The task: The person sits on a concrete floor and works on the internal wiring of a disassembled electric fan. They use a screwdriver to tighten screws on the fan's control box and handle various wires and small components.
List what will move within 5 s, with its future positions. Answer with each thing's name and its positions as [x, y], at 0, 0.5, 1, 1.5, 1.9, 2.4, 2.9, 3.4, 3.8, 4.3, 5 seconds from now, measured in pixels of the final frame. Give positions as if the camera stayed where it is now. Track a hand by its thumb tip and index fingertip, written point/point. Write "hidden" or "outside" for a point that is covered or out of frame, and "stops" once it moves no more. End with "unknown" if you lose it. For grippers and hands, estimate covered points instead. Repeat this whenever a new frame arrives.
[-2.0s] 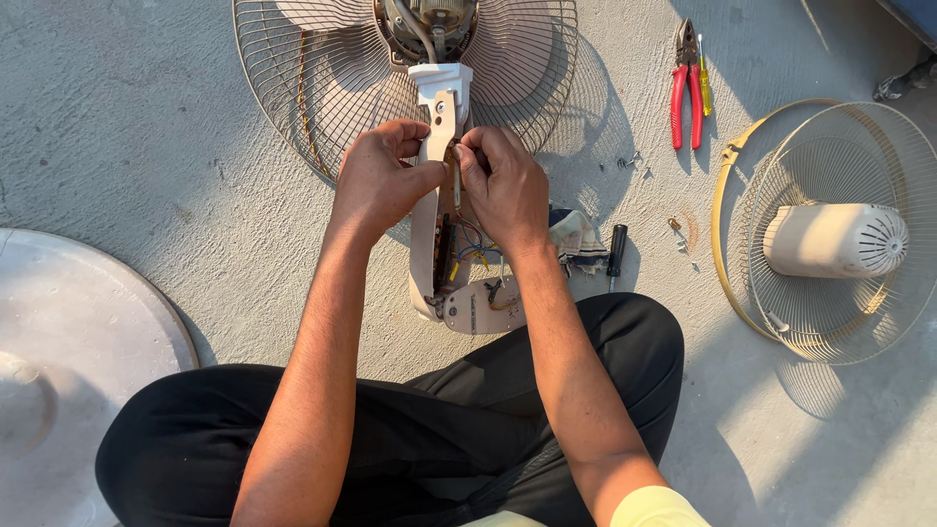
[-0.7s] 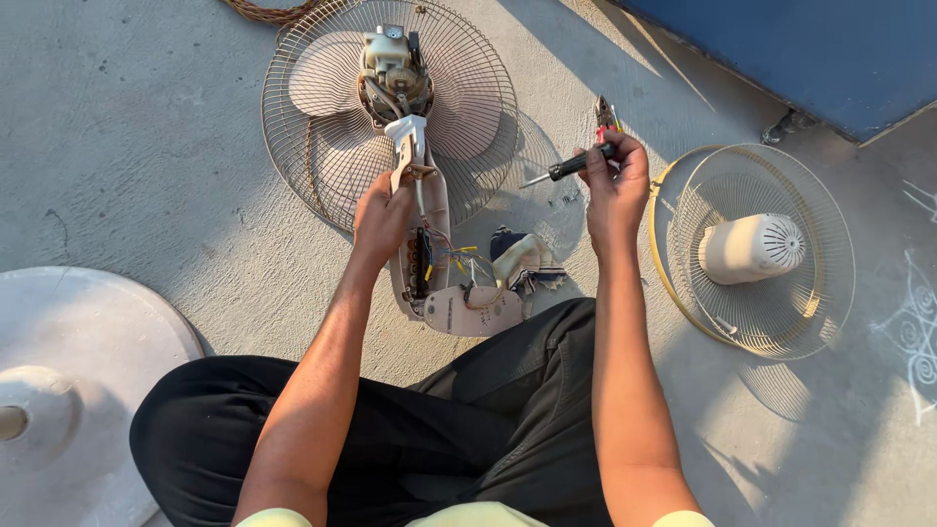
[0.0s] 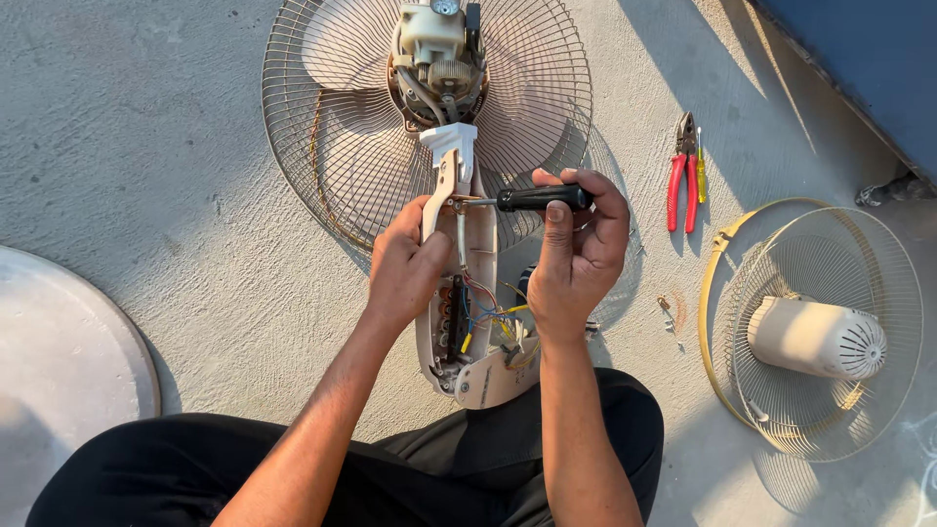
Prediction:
black-handled screwdriver: [527, 199] [519, 201] [523, 201] [518, 207] [509, 211] [513, 206] [507, 215] [503, 211] [509, 223] [507, 232] [509, 216]
right hand: [555, 206]/[580, 181] [548, 199]/[565, 174] [542, 189]/[565, 159] [538, 189]/[548, 142] [508, 176]/[535, 156] [507, 180]/[541, 160] [507, 174]/[527, 158] [495, 204]/[534, 157] [514, 214]/[533, 195] [491, 242]/[510, 226] [496, 216]/[503, 202]

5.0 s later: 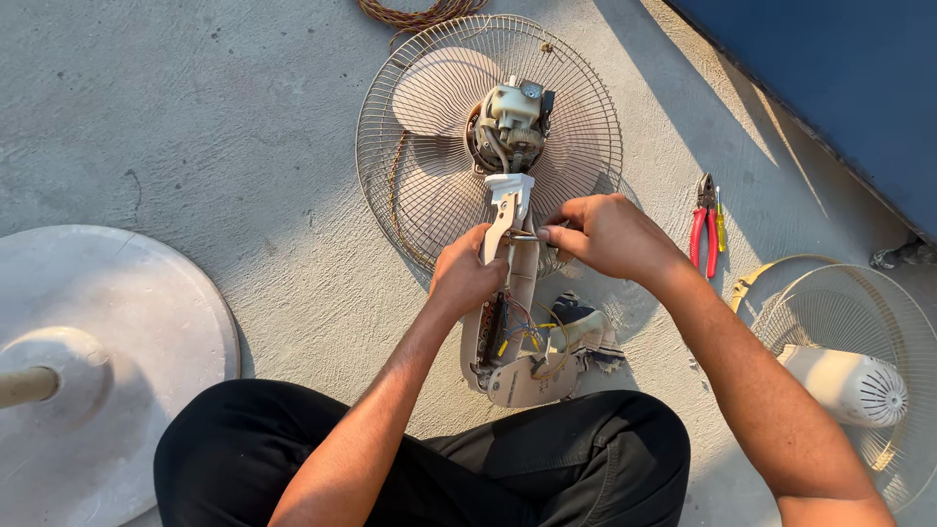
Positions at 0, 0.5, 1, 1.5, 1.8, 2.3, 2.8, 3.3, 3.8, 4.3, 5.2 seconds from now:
electric fan with open beige control housing: [505, 284] [504, 280] [504, 282] [504, 283] [504, 281] [506, 281] [503, 281] [504, 281] [502, 282] [495, 277] [486, 276]
black-handled screwdriver: [556, 234] [554, 230] [559, 234] [560, 246] [560, 249] [563, 244] [561, 243] [568, 245] [553, 263] [540, 260] [535, 257]
left hand: [499, 262]/[498, 229] [499, 259]/[499, 230] [501, 260]/[500, 227] [502, 260]/[499, 225] [503, 254]/[499, 223] [504, 256]/[504, 230] [502, 258]/[503, 234] [506, 259]/[503, 233] [510, 266]/[489, 215] [488, 279]/[467, 285] [481, 335]/[458, 284]
right hand: [544, 238]/[549, 228] [540, 239]/[554, 230] [542, 241]/[555, 229] [549, 256]/[564, 245] [555, 256]/[558, 234] [558, 255]/[562, 227] [545, 258]/[554, 233] [553, 256]/[557, 232] [536, 262]/[538, 261] [515, 261]/[526, 255] [516, 262]/[525, 247]

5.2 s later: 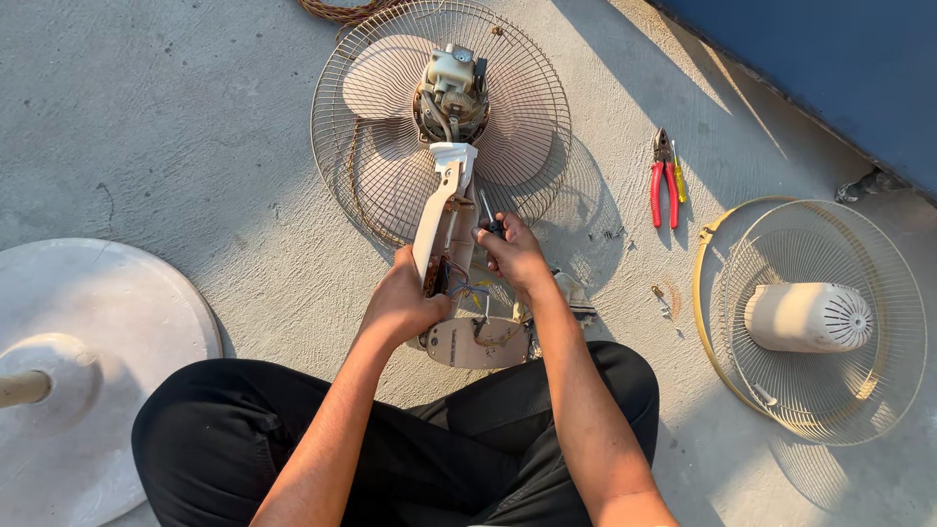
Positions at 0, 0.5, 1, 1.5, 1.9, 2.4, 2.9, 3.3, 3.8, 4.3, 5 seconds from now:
black-handled screwdriver: [495, 227] [513, 223] [494, 238] [496, 244] [498, 247] [520, 249] [608, 299] [596, 314] stops
left hand: [442, 304]/[418, 258] [440, 292]/[421, 264] [440, 293]/[427, 250] [446, 294]/[427, 252] [443, 289]/[432, 250] [440, 290]/[437, 253] [456, 293]/[457, 259] [463, 291]/[462, 255] stops
right hand: [476, 233]/[487, 220] [486, 224]/[499, 217] [459, 255]/[493, 227] [457, 256]/[491, 233] [459, 258]/[488, 241] [495, 254]/[509, 240] [593, 310]/[603, 295] [601, 288]/[609, 281] [648, 254]/[650, 252] [628, 237]/[632, 239] [637, 239]/[642, 241]

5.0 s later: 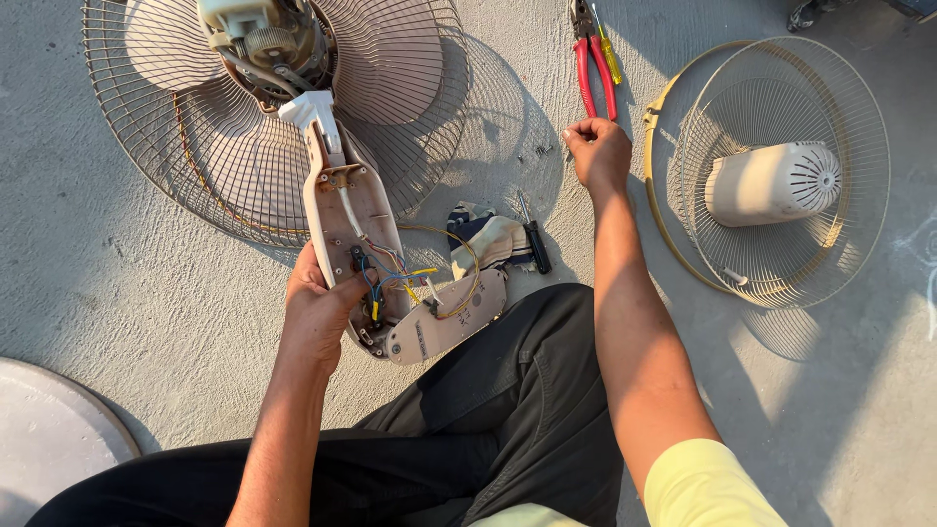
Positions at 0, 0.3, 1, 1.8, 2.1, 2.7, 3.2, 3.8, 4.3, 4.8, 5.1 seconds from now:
small metal screw: hidden [621, 245] [639, 242] [652, 214] [421, 206] [339, 260] stops
right hand: [569, 132]/[575, 132] [572, 127]/[575, 128] [634, 244]/[641, 237] [648, 209]/[655, 212] [436, 214]/[431, 202] [353, 261]/[355, 249] [353, 260]/[357, 248] stops

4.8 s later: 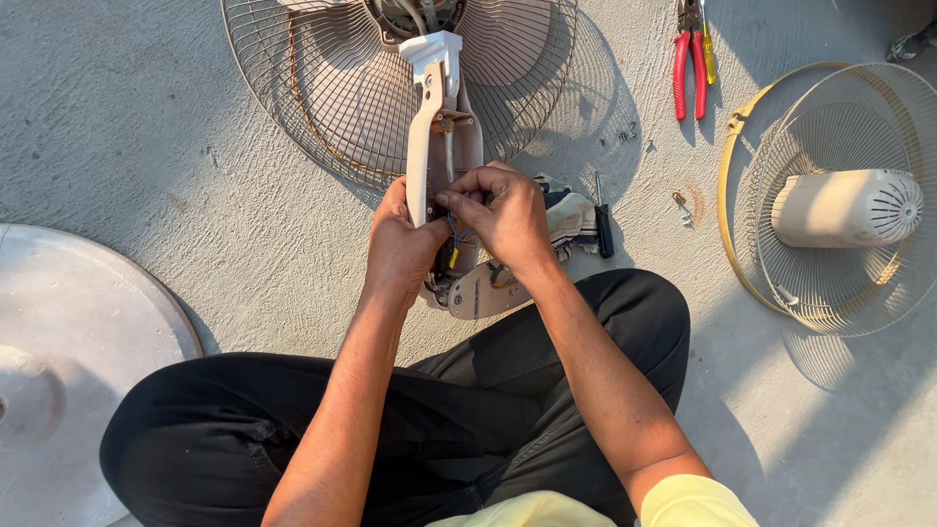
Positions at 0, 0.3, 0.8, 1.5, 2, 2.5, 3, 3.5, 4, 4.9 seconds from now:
right hand: [444, 200]/[454, 194] [444, 201]/[455, 196] [452, 203]/[454, 194] [447, 198]/[452, 188] [451, 200]/[454, 191] [453, 198]/[451, 188] [452, 197]/[452, 189] [450, 197]/[452, 189] [451, 200]/[451, 190] [606, 212]/[628, 195]

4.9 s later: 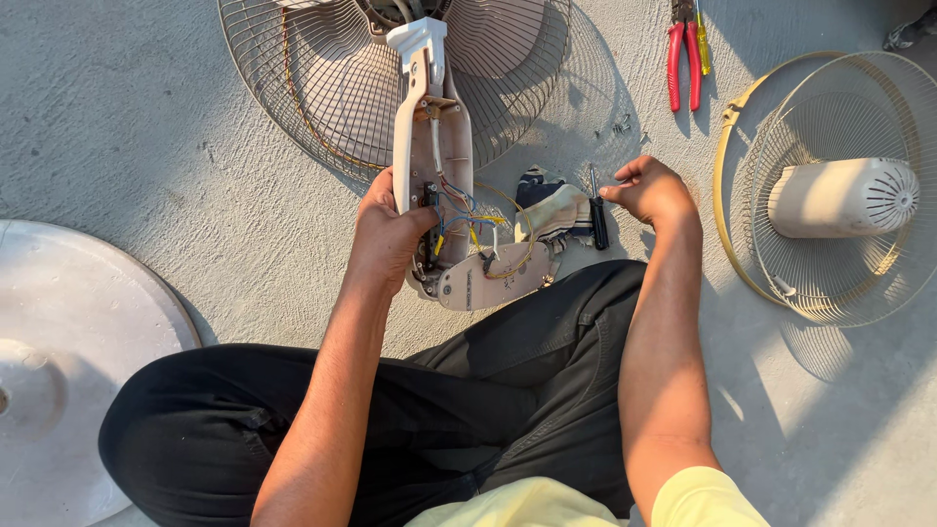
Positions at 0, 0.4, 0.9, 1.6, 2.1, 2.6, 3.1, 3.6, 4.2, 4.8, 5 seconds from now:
black-handled screwdriver: [597, 218] [604, 204] [633, 167] [584, 83] [491, 156] [475, 176] [469, 175] [467, 176] [460, 173] [459, 164] [456, 173]
right hand: [599, 198]/[621, 180] [594, 211]/[608, 200] [604, 168]/[632, 160] [590, 98]/[641, 50] [512, 170]/[536, 140] [501, 188]/[520, 165] [498, 189]/[517, 168] [496, 188]/[507, 171] [467, 182]/[489, 125] [463, 170]/[486, 116] [457, 172]/[480, 122]

